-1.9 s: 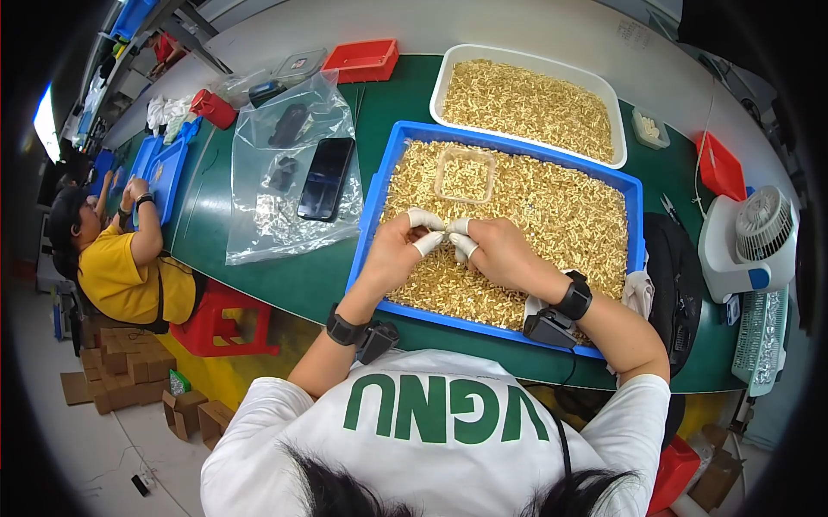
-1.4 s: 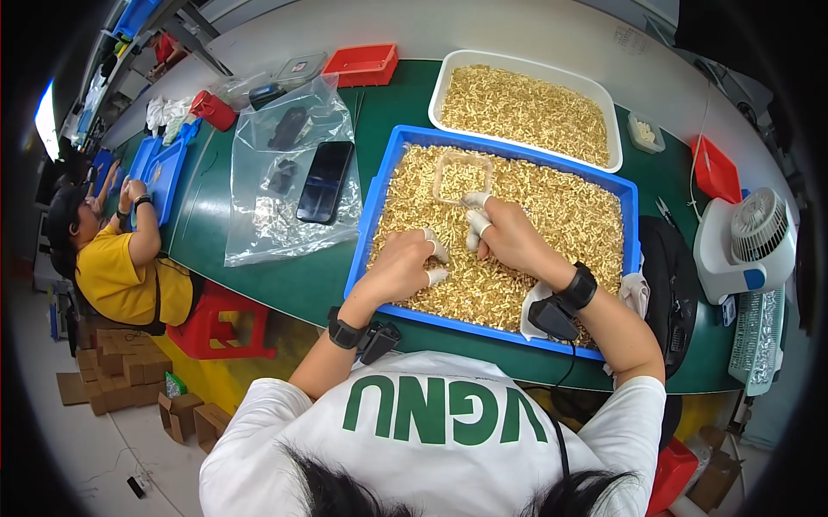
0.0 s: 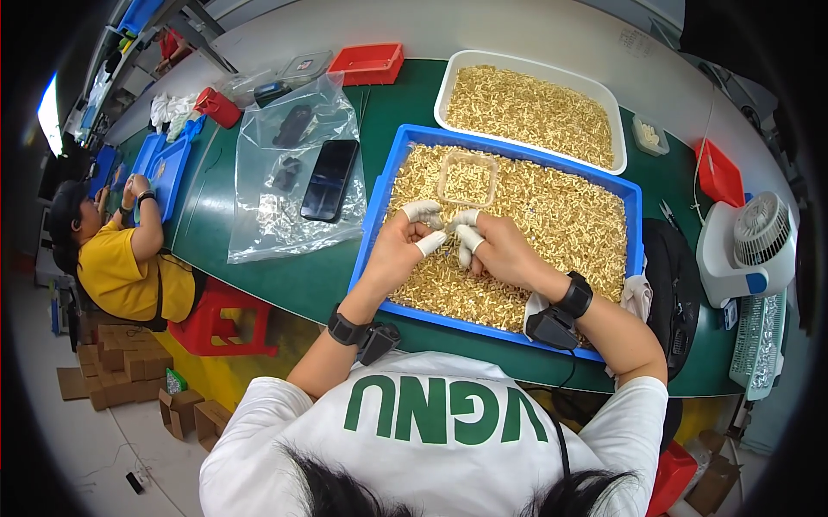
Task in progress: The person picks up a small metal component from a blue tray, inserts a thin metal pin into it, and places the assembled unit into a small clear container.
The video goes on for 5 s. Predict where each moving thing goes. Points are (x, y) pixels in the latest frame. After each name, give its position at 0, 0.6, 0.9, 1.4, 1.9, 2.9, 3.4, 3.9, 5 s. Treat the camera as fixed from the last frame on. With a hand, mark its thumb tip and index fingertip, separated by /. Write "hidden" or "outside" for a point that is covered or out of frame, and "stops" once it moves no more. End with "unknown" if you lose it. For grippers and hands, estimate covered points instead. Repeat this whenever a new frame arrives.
small brass component: hidden hidden hidden hidden hidden hidden (437, 231) (439, 231) (455, 217)
left hand: (441, 237)/(440, 220) (441, 238)/(444, 223) (447, 260)/(449, 244) (432, 233)/(433, 225) (425, 226)/(430, 217) (446, 257)/(447, 244) (420, 224)/(425, 213) (425, 227)/(428, 215) (441, 258)/(447, 248)
right hand: (459, 234)/(449, 236) (454, 240)/(443, 246) (482, 205)/(473, 202) (465, 234)/(453, 226) (462, 243)/(451, 233) (470, 220)/(458, 214) (460, 241)/(443, 231) (455, 242)/(442, 237) (467, 225)/(455, 219)

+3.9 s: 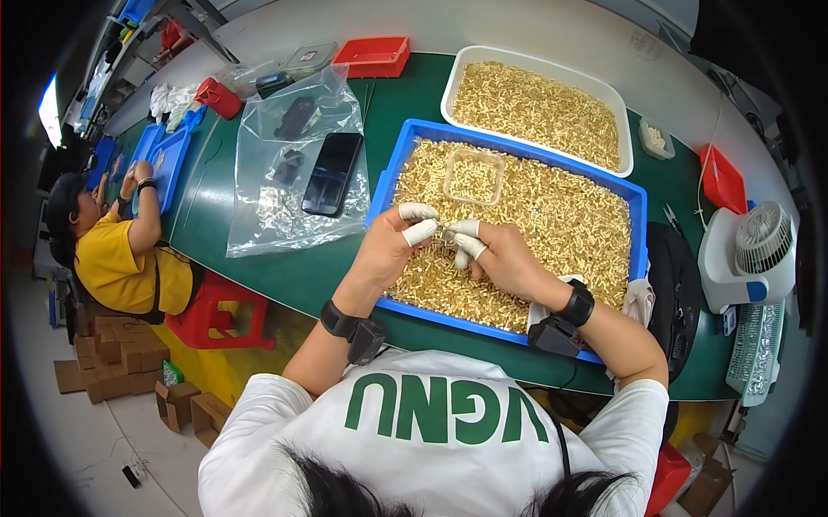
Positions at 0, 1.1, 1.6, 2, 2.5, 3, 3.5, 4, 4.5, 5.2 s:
small brass component: (444, 229) (460, 214) hidden hidden hidden hidden hidden hidden hidden hidden
small brass component: hidden hidden (447, 229) (448, 236) (475, 188) hidden hidden hidden hidden hidden
small brass component: hidden hidden hidden hidden hidden hidden (448, 226) (452, 221) (461, 207) hidden
left hand: (430, 224)/(433, 212) (444, 255)/(451, 246) (436, 230)/(438, 218) (441, 238)/(443, 210) (443, 253)/(445, 236) (442, 237)/(443, 228) (429, 225)/(430, 212) (444, 232)/(441, 208) (446, 251)/(446, 242) (434, 229)/(438, 213)
right hand: (460, 240)/(446, 234) (472, 223)/(459, 217) (469, 239)/(457, 227) (459, 244)/(452, 247) (483, 207)/(473, 202) (485, 207)/(477, 195) (463, 236)/(454, 229) (465, 231)/(453, 225) (474, 222)/(462, 211) (463, 239)/(454, 233)

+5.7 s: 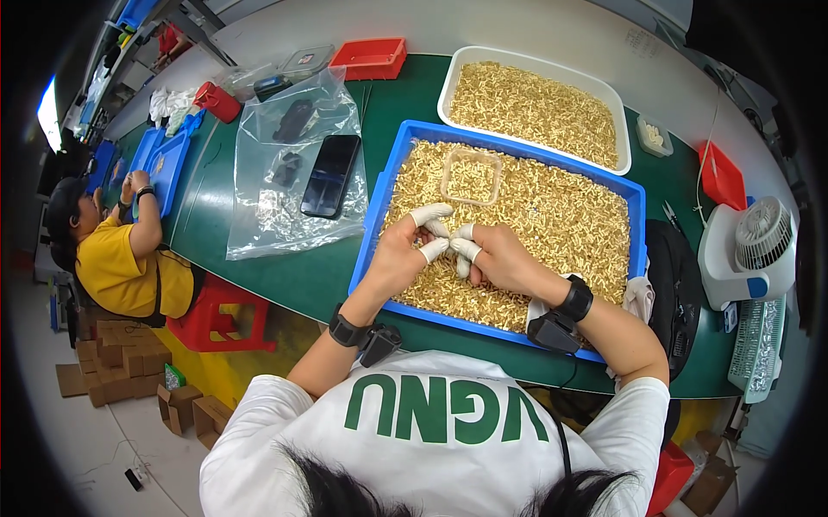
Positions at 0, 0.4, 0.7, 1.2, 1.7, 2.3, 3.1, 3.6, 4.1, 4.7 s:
small brass component: (450, 239) (463, 199) hidden hidden hidden hidden hidden hidden hidden hidden
small brass component: hidden hidden hidden (445, 229) (446, 233) (472, 180) hidden hidden hidden hidden
small brass component: hidden hidden hidden hidden hidden hidden (443, 230) (446, 232) (445, 229) (463, 210)
left hand: (446, 244)/(448, 211) (435, 247)/(434, 225) (436, 251)/(435, 237) (431, 232)/(436, 224) (435, 236)/(438, 220) (426, 236)/(428, 210) (427, 225)/(430, 215) (435, 232)/(437, 221) (442, 234)/(443, 220) (424, 253)/(426, 242)
right hand: (456, 244)/(452, 253) (480, 204)/(464, 201) (485, 202)/(471, 195) (465, 238)/(452, 230) (466, 238)/(454, 231) (479, 208)/(469, 197) (461, 239)/(449, 231) (457, 242)/(453, 248) (459, 236)/(449, 238) (476, 218)/(463, 212)

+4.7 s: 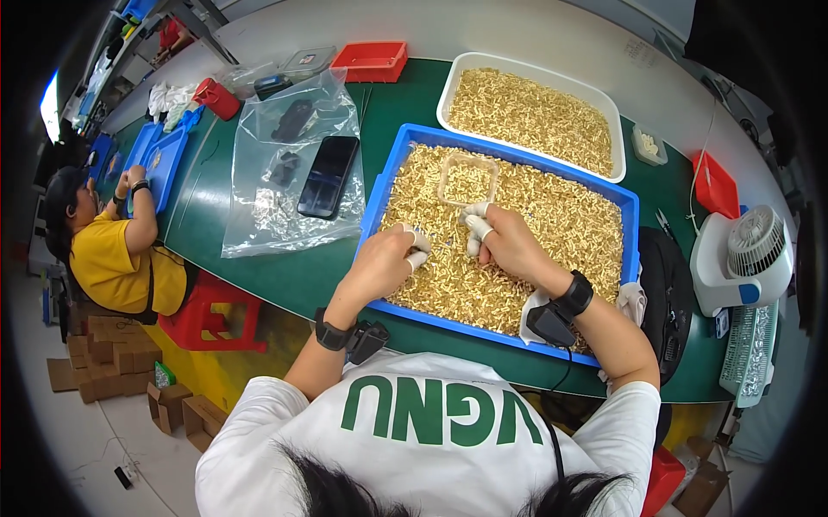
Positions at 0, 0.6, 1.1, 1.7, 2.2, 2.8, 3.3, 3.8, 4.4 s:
small brass component: hidden (438, 235) (440, 235) (453, 209) hidden hidden hidden hidden hidden
small brass component: hidden hidden hidden hidden (446, 226) (439, 238) (443, 243) (443, 236) hidden
left hand: (420, 255)/(422, 244) (424, 234)/(428, 224) (425, 232)/(428, 222) (432, 246)/(431, 229) (426, 243)/(426, 235) (423, 234)/(428, 225) (430, 243)/(436, 233) (432, 236)/(429, 207) (418, 263)/(421, 245)
right hand: (472, 221)/(460, 216) (457, 243)/(446, 235) (456, 244)/(448, 240) (462, 227)/(450, 231) (462, 233)/(450, 227) (458, 248)/(448, 242) (456, 255)/(452, 260) (456, 240)/(452, 245) (473, 222)/(462, 214)

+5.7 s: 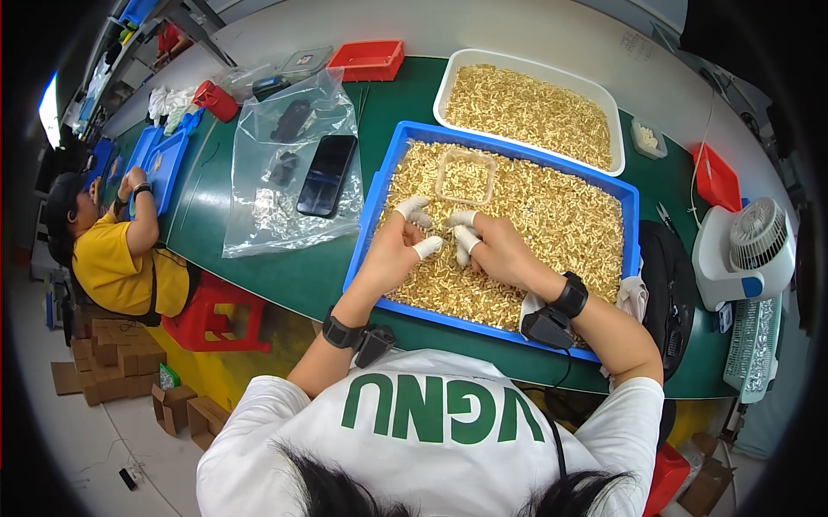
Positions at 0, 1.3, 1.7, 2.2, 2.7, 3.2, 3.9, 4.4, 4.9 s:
small brass component: hidden (438, 235) (436, 235) (439, 236) (440, 236) (461, 197) hidden hidden hidden
left hand: (436, 239)/(436, 221) (421, 234)/(420, 225) (418, 227)/(422, 214) (427, 236)/(428, 210) (428, 238)/(429, 209) (423, 250)/(425, 223) (426, 232)/(428, 223) (427, 235)/(427, 223) (432, 241)/(432, 230)
right hand: (458, 235)/(446, 229) (453, 244)/(442, 236) (454, 244)/(440, 235) (455, 248)/(449, 239) (457, 248)/(451, 239) (468, 220)/(459, 205) (457, 238)/(447, 229) (457, 239)/(449, 232) (450, 242)/(445, 250)

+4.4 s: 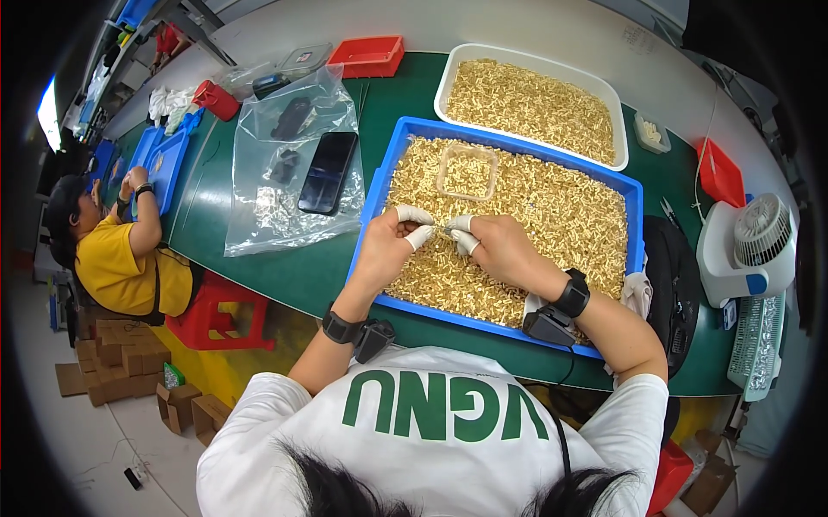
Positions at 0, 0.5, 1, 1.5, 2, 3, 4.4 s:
small brass component: hidden hidden hidden hidden hidden (443, 228) (460, 195)
left hand: (428, 231)/(428, 219) (433, 238)/(433, 226) (434, 230)/(434, 222) (433, 233)/(435, 220) (435, 242)/(431, 224) (420, 225)/(422, 215) (425, 263)/(426, 245)
right hand: (459, 235)/(450, 228) (452, 238)/(446, 246) (451, 235)/(448, 239) (450, 238)/(448, 245) (481, 198)/(473, 196) (455, 235)/(446, 231) (471, 211)/(462, 203)

